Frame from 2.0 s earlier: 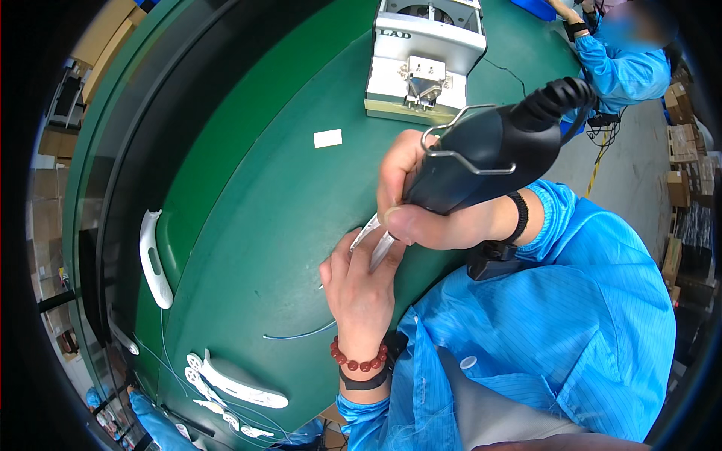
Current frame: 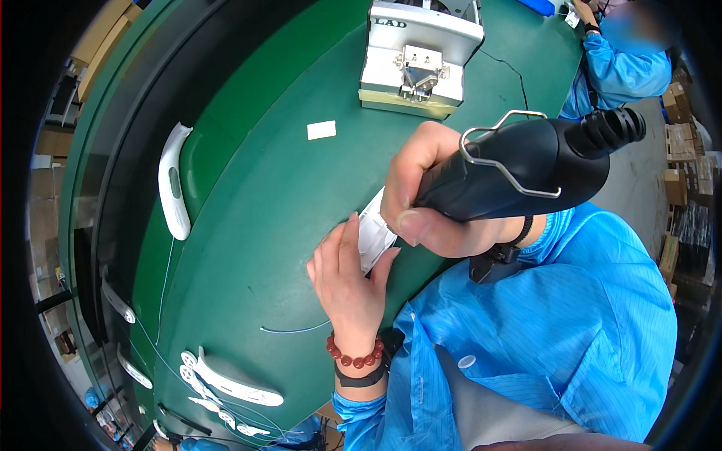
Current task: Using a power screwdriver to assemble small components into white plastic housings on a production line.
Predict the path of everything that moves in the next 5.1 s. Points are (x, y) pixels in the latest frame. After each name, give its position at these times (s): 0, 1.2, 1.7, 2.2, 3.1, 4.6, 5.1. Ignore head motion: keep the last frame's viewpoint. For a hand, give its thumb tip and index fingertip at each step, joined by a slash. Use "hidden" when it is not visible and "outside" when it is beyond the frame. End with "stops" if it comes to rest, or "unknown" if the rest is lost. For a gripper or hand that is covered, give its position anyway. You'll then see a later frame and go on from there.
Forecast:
black power screwdriver: (513, 169) (405, 281) (357, 261) (290, 304) (440, 311) (343, 133) (383, 244)
white plastic housing with wire: (372, 235) (313, 308) (127, 383) (130, 196) (141, 168) stops
white plastic housing with wire: (171, 183) (171, 183) (171, 183) (171, 183) (158, 424) (291, 358) (314, 332)
left hand: (390, 253)/(353, 219) (343, 304)/(306, 277) (169, 306)/(126, 316) (144, 190)/(128, 190) outside (307, 370)/(283, 363) (329, 343)/(301, 333)
right hand: (397, 222)/(406, 189) (306, 320)/(311, 305) (306, 293)/(311, 280) (272, 339)/(283, 332) (335, 369)/(342, 348) (237, 213)/(271, 210) (290, 270)/(299, 249)

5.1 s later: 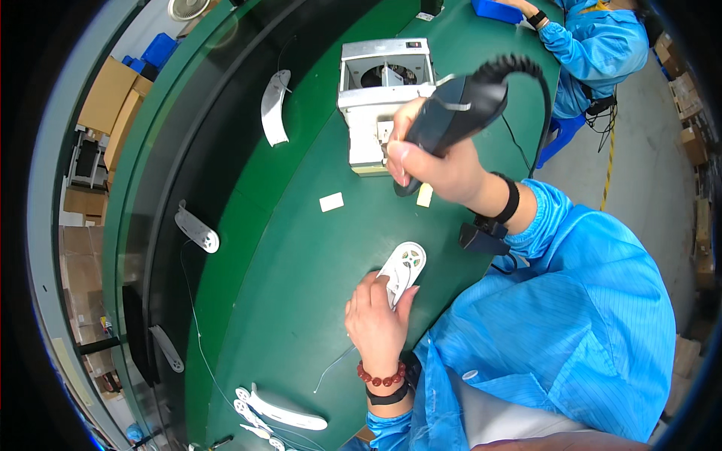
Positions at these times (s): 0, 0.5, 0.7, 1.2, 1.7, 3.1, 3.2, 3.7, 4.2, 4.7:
black power screwdriver: (446, 122) (446, 147) (446, 158) (416, 227) (406, 262) (401, 306) (406, 302) (391, 288) (381, 304) (405, 287)
white plastic housing with wire: (398, 275) (396, 277) (391, 282) (385, 306) (385, 306) (362, 327) (366, 324) (373, 322) (367, 326) (367, 327)
left hand: (411, 290)/(386, 281) (401, 292)/(382, 281) (387, 285)/(370, 275) (369, 298)/(366, 297) (351, 318)/(345, 315) (385, 332)/(336, 311) (387, 332)/(340, 309) (387, 336)/(351, 313) (380, 337)/(348, 319) (378, 341)/(346, 324)
right hand: (394, 153)/(397, 140) (398, 175)/(405, 164) (394, 185)/(395, 173) (376, 258)/(371, 241) (370, 293)/(357, 270) (355, 336)/(351, 307) (351, 330)/(351, 302) (335, 319)/(339, 300) (327, 331)/(332, 319) (343, 296)/(351, 276)

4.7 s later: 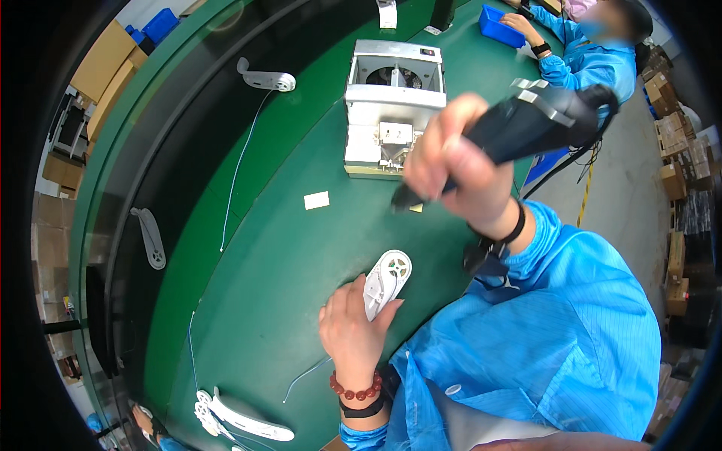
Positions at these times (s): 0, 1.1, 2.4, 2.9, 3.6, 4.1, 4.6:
black power screwdriver: (508, 133) (431, 137) (442, 331) (423, 167) (366, 161) (385, 352) (373, 367)
white plastic housing with wire: (382, 288) (372, 300) (350, 325) (351, 330) (345, 337) (341, 332) (336, 337)
left hand: (395, 302)/(362, 279) (383, 317)/(348, 292) (364, 343)/(330, 317) (361, 348)/(327, 324) (355, 358)/(319, 332) (351, 351)/(320, 325) (331, 354)/(321, 339)
right hand: (443, 150)/(444, 140) (364, 175)/(370, 160) (362, 359)/(365, 340) (344, 185)/(353, 173) (305, 196)/(312, 184) (321, 377)/(321, 358) (313, 385)/(312, 367)

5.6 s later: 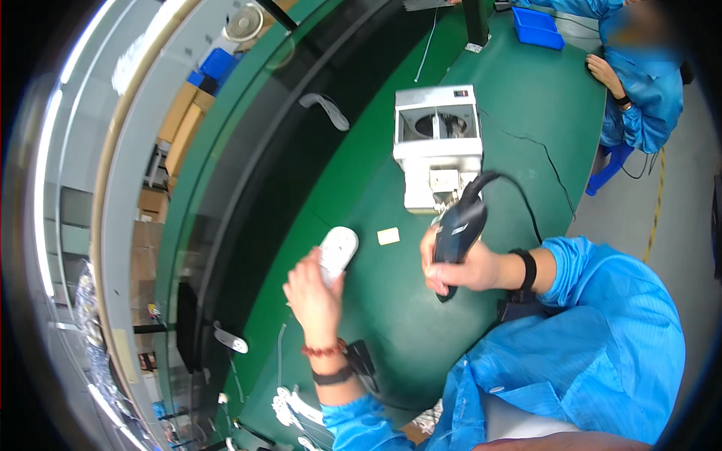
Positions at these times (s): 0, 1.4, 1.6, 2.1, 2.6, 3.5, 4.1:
black power screwdriver: (457, 237) (434, 250) (462, 206) (487, 128) (463, 125) (461, 206) (433, 239)
white plastic housing with wire: (335, 255) (328, 187) stops
white plastic housing with wire: hidden (319, 356) (403, 318) (441, 303) (441, 299) (436, 299) (425, 306)
left hand: (344, 274)/(321, 247) (321, 344)/(307, 327) (420, 315)/(408, 281) (449, 315)/(424, 288) (450, 313)/(423, 288) (444, 317)/(412, 292) (436, 321)/(405, 298)
right hand: (430, 273)/(437, 265) (425, 292)/(428, 283) (443, 238)/(440, 233) (434, 156)/(440, 146) (417, 153)/(425, 150) (409, 242)/(414, 228) (393, 275)/(398, 262)

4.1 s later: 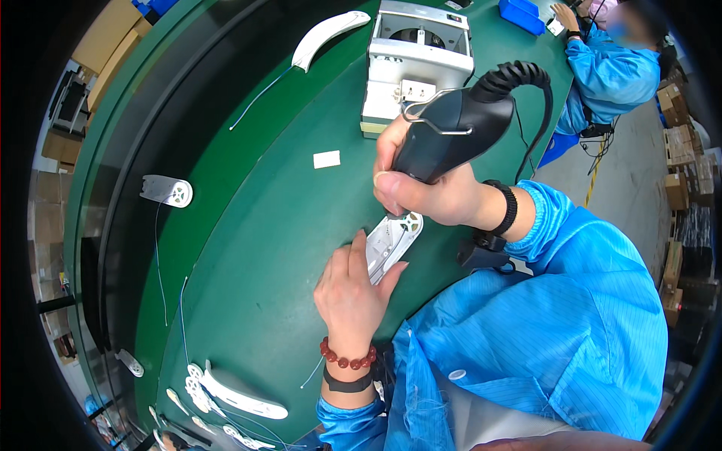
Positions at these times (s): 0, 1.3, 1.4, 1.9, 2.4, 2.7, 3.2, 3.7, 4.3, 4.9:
black power screwdriver: (446, 138) (467, 57) (462, 57) (427, 57) (450, 203) (427, 216) (446, 288) (425, 123) (401, 129) (384, 226)
white plastic housing with wire: (387, 246) hidden hidden (365, 263) (353, 268) (348, 275) (343, 279) (340, 294) (336, 302) (331, 306)
right hand: (379, 184)/(387, 166) (407, 60)/(415, 64) (402, 63)/(410, 66) (364, 82)/(377, 93) (363, 254)/(373, 228) (352, 263)/(362, 238) (353, 307)/(364, 295) (343, 141)/(357, 135) (323, 147)/(337, 139) (309, 247)/(318, 229)

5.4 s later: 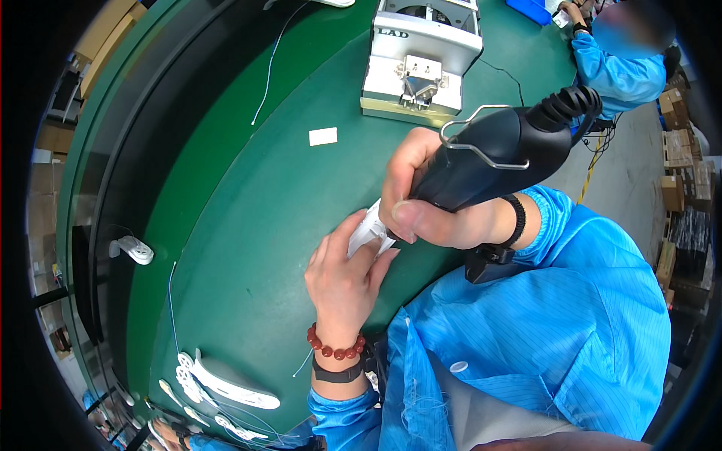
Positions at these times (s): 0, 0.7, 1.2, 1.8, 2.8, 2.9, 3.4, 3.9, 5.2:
black power screwdriver: (485, 160) (462, 158) (449, 183) (444, 183) hidden hidden (294, 315) (267, 352) (239, 378)
white plastic housing with wire: (370, 232) (352, 241) (346, 244) (346, 251) (303, 291) (300, 294) (284, 309) hidden hidden
left hand: (390, 255)/(375, 246) (367, 260)/(361, 250) (360, 264)/(352, 258) (360, 278)/(346, 267) unknown
right hand: (394, 215)/(399, 186) (376, 215)/(379, 195) (355, 240)/(362, 215) (354, 232)/(360, 210) unknown

